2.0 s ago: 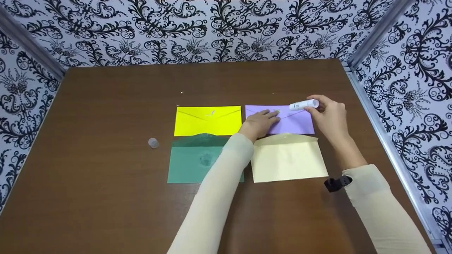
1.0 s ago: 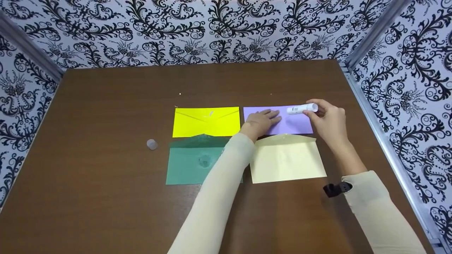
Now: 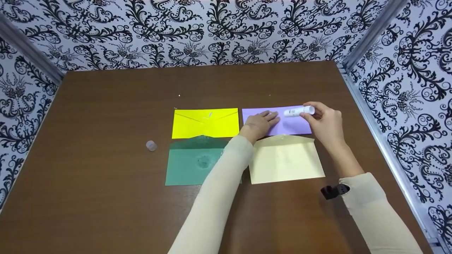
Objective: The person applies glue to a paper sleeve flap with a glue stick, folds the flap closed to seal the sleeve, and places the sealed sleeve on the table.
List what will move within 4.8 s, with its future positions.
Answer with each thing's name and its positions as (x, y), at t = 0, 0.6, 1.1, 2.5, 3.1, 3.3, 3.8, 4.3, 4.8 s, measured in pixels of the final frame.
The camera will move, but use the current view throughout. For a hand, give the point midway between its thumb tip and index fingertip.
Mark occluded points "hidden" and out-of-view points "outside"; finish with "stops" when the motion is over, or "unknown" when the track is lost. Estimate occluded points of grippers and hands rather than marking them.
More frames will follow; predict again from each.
white glue stick: (299, 111) (298, 112) (296, 111) (273, 127) (259, 140) (254, 142) (238, 144) (220, 150) (214, 154)
left hand: (273, 125) (272, 126) (274, 121) (239, 151) (215, 164) (207, 166) (193, 170) (191, 174) (191, 174)
right hand: (304, 112) (304, 112) (303, 110) (277, 127) (262, 140) (258, 142) (241, 144) (221, 148) (211, 154)

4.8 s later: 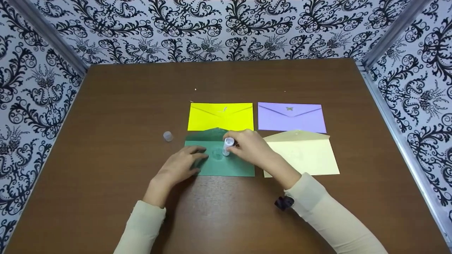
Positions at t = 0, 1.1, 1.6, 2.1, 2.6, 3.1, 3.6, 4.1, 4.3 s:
white glue stick: (228, 146) (212, 146) (215, 141) (224, 142) (221, 149) (214, 148) (211, 145) (216, 141) (219, 141)
right hand: (225, 146) (209, 146) (213, 140) (221, 141) (218, 150) (211, 149) (208, 145) (214, 140) (217, 141)

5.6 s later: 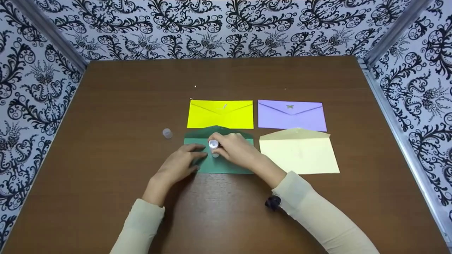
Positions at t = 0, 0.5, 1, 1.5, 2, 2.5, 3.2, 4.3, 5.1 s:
white glue stick: (214, 147) (212, 143) (217, 139) (224, 141) (226, 148) (218, 150) (211, 145) (223, 144) (237, 143)
right hand: (211, 149) (209, 143) (214, 139) (222, 141) (223, 149) (215, 152) (209, 146) (222, 144) (237, 143)

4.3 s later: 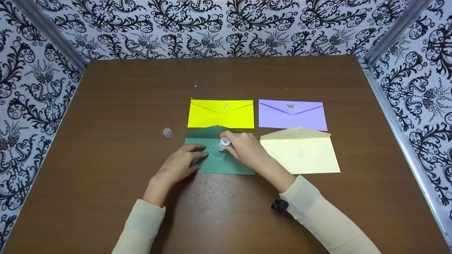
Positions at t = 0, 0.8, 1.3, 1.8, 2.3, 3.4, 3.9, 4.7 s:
white glue stick: (224, 144) (238, 142) (255, 136) (260, 137) (261, 136) (264, 136) (268, 135) (275, 134)
left hand: (206, 162) (206, 163) (217, 150) (221, 149) (221, 156) (225, 165) (230, 170) (230, 169)
right hand: (222, 144) (238, 142) (256, 136) (261, 136) (263, 137) (266, 136) (270, 135) (278, 134)

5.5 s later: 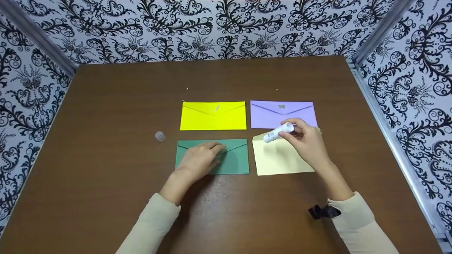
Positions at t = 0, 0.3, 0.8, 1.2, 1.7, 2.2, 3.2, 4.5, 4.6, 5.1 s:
white glue stick: (278, 133) (284, 133) (293, 135) (297, 139) (301, 140) (300, 145) (289, 140) (300, 146) (299, 147) (289, 146)
left hand: (223, 156) (232, 156) (256, 161) (273, 168) stops
right hand: (282, 132) (287, 132) (296, 135) (300, 138) (302, 139) (300, 144) (290, 139) (300, 147) (299, 148) (289, 146)

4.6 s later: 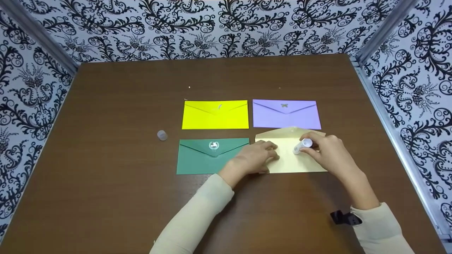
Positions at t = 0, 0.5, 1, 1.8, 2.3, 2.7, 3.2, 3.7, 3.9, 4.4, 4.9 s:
white glue stick: (302, 146) (292, 145) (295, 139) (305, 144) (302, 148) (296, 148) (290, 142) (296, 139) (300, 139) (303, 143) (299, 147)
right hand: (302, 148) (292, 145) (296, 138) (305, 145) (302, 150) (294, 150) (289, 142) (297, 138) (300, 138) (304, 144) (298, 149)

